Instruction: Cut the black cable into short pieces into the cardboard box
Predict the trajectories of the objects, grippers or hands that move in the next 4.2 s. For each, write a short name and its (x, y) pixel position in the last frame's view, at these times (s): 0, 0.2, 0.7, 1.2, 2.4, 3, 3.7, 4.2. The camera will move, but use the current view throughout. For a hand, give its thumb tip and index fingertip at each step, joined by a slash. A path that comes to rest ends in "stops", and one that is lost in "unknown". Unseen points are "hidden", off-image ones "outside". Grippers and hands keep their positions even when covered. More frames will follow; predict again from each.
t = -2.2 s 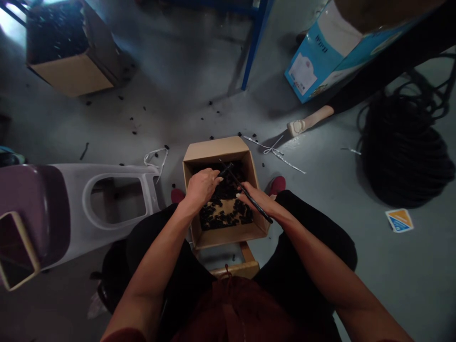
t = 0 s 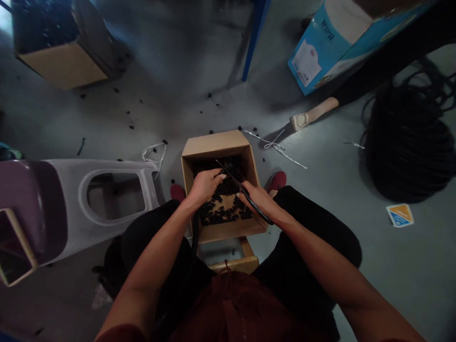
large black scissors: (239, 185) (239, 187) (239, 193) (242, 186) (250, 169) (249, 166) (246, 170) hidden
black cable: (222, 172) (222, 173) (220, 178) (207, 203) (231, 203) (236, 202) (231, 202) (232, 202)
left hand: (223, 176)/(226, 180) (222, 177)/(224, 184) (221, 181)/(219, 189) (229, 175)/(230, 182) (242, 181)/(250, 169) (239, 167)/(243, 166) (240, 167)/(236, 171) (240, 168)/(238, 172)
right hand: (240, 194)/(240, 192) (240, 196)/(240, 194) (241, 198)/(241, 197) (243, 193)/(242, 190) (239, 185)/(238, 171) (238, 184)/(238, 172) (235, 185)/(236, 176) unknown

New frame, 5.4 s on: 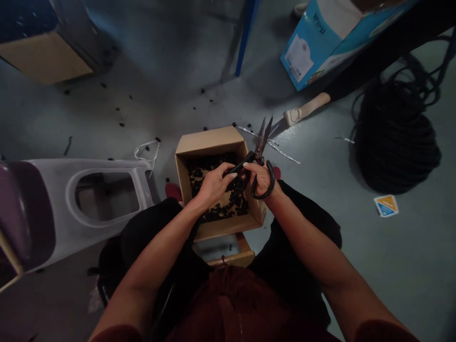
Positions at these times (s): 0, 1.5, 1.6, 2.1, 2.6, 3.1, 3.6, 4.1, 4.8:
large black scissors: (258, 156) (234, 175) (234, 175) (234, 176) (234, 177) (233, 177) (234, 176) stops
black cable: (234, 170) (212, 160) (212, 161) (212, 163) (211, 166) (211, 166) (214, 167) (210, 166) (207, 163)
left hand: (234, 175)/(237, 169) (207, 165)/(213, 160) (206, 167)/(212, 161) (206, 169)/(212, 164) (207, 171)/(210, 166) (208, 172)/(210, 171) (209, 175)/(209, 172) (207, 171)/(208, 168) (210, 171)/(211, 167)
right hand: (243, 163)/(247, 159) (229, 185)/(230, 180) (229, 186)/(230, 180) (232, 185)/(232, 184) (233, 186)/(233, 186) (230, 187)/(232, 183) (230, 185)/(232, 183) stops

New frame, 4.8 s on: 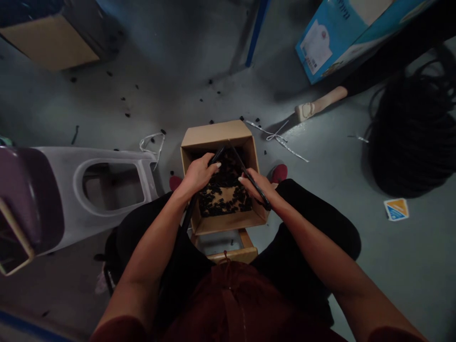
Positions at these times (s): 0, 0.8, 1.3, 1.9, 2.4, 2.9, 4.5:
large black scissors: (244, 170) (272, 147) (267, 150) (241, 168) (240, 171) (240, 174) hidden
black cable: (215, 157) (238, 169) (236, 164) (217, 152) (218, 155) (219, 158) (220, 162)
left hand: (218, 165)/(219, 161) (236, 177)/(241, 171) (228, 168)/(232, 163) (210, 158)/(214, 157) (211, 161)/(216, 156) (213, 164)/(218, 160) (220, 167)/(220, 170)
right hand: (240, 179)/(243, 179) (254, 157)/(263, 147) (252, 157)/(259, 149) (235, 181)/(237, 176) (234, 184)/(235, 178) (234, 182)/(234, 179) unknown

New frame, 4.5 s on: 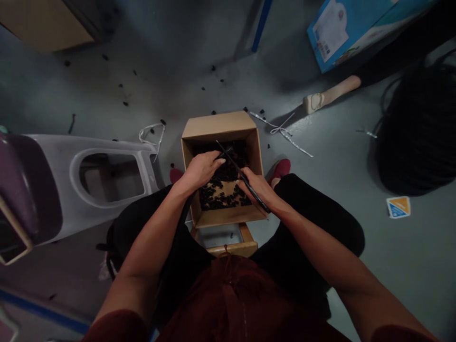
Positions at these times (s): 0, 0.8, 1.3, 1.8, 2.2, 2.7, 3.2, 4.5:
large black scissors: hidden (239, 172) (239, 172) (251, 157) (258, 152) (275, 146) (251, 160) (241, 168)
black cable: (222, 155) (224, 159) (222, 160) (236, 163) (239, 170) (241, 165) (221, 143) (221, 151)
left hand: (222, 160)/(222, 163) (224, 164)/(222, 170) (223, 164)/(222, 168) (234, 166)/(238, 166) (240, 176)/(245, 158) (237, 173)/(242, 165) (215, 150)/(219, 150) (214, 157)/(219, 156)

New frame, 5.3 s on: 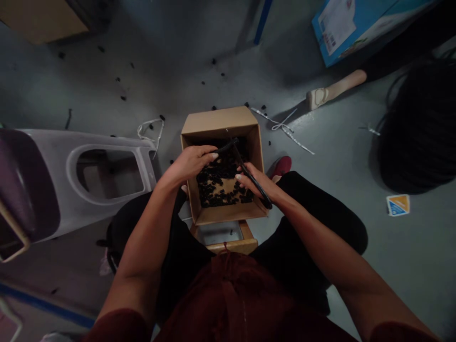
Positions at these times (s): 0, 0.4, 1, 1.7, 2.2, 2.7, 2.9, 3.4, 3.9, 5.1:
black cable: (222, 148) (222, 151) (222, 153) (220, 157) (217, 157) (215, 149) (218, 146) (219, 146) (222, 150) (224, 155)

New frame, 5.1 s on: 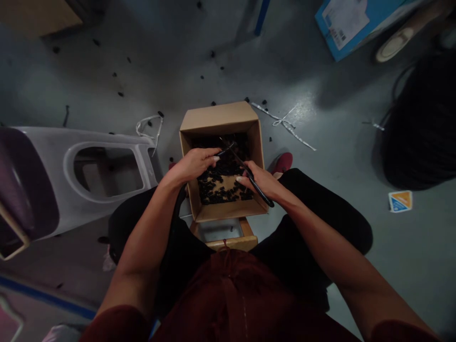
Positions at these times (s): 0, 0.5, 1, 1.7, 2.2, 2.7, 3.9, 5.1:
large black scissors: (245, 167) (242, 167) (242, 169) (241, 170) (240, 173) (238, 175) (278, 142) (245, 164)
black cable: (223, 152) (222, 155) (221, 156) (221, 158) (219, 161) (218, 162) (245, 165) (222, 145)
left hand: (218, 158)/(224, 156) (217, 160)/(223, 160) (217, 161)/(222, 163) (219, 162)/(222, 163) (217, 164)/(218, 163) (218, 167)/(218, 168) (239, 175)/(244, 163) (218, 151)/(222, 154)

